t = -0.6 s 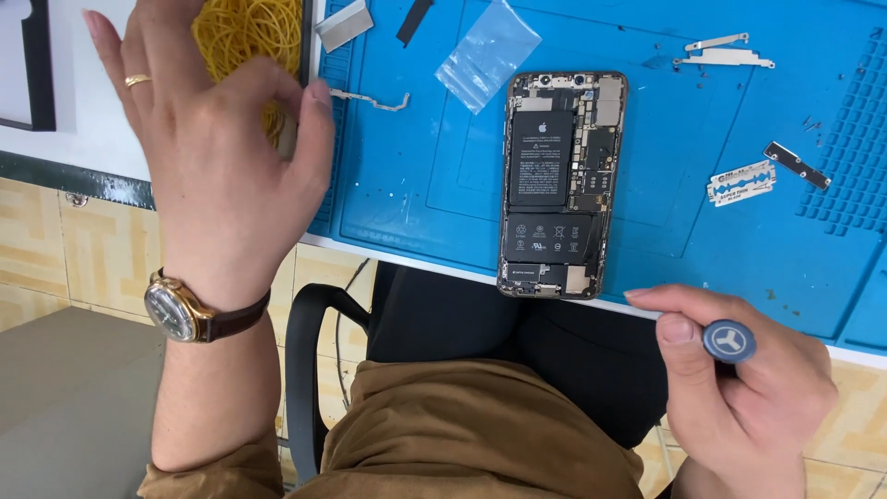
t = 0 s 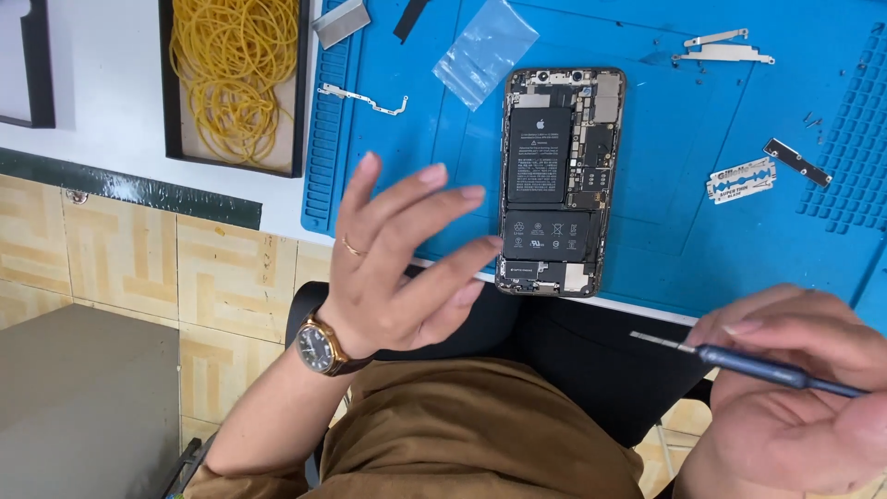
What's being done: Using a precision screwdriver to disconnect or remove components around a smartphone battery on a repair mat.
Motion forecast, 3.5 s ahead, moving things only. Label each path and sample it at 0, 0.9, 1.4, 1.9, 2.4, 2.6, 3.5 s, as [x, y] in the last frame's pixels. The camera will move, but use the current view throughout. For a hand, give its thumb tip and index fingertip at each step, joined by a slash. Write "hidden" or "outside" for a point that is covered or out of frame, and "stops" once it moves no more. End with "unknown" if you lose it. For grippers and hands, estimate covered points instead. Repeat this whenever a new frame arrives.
blue precision screwdriver: [769, 370] [751, 331] outside outside stops
left hand: [466, 289]/[492, 242] [466, 320]/[504, 239] [456, 289]/[483, 235] [454, 275]/[477, 221] [457, 271]/[479, 219] [459, 292]/[487, 228] [450, 263]/[478, 217]
right hand: [876, 394]/[732, 328] [744, 326]/[756, 304] outside outside outside outside outside

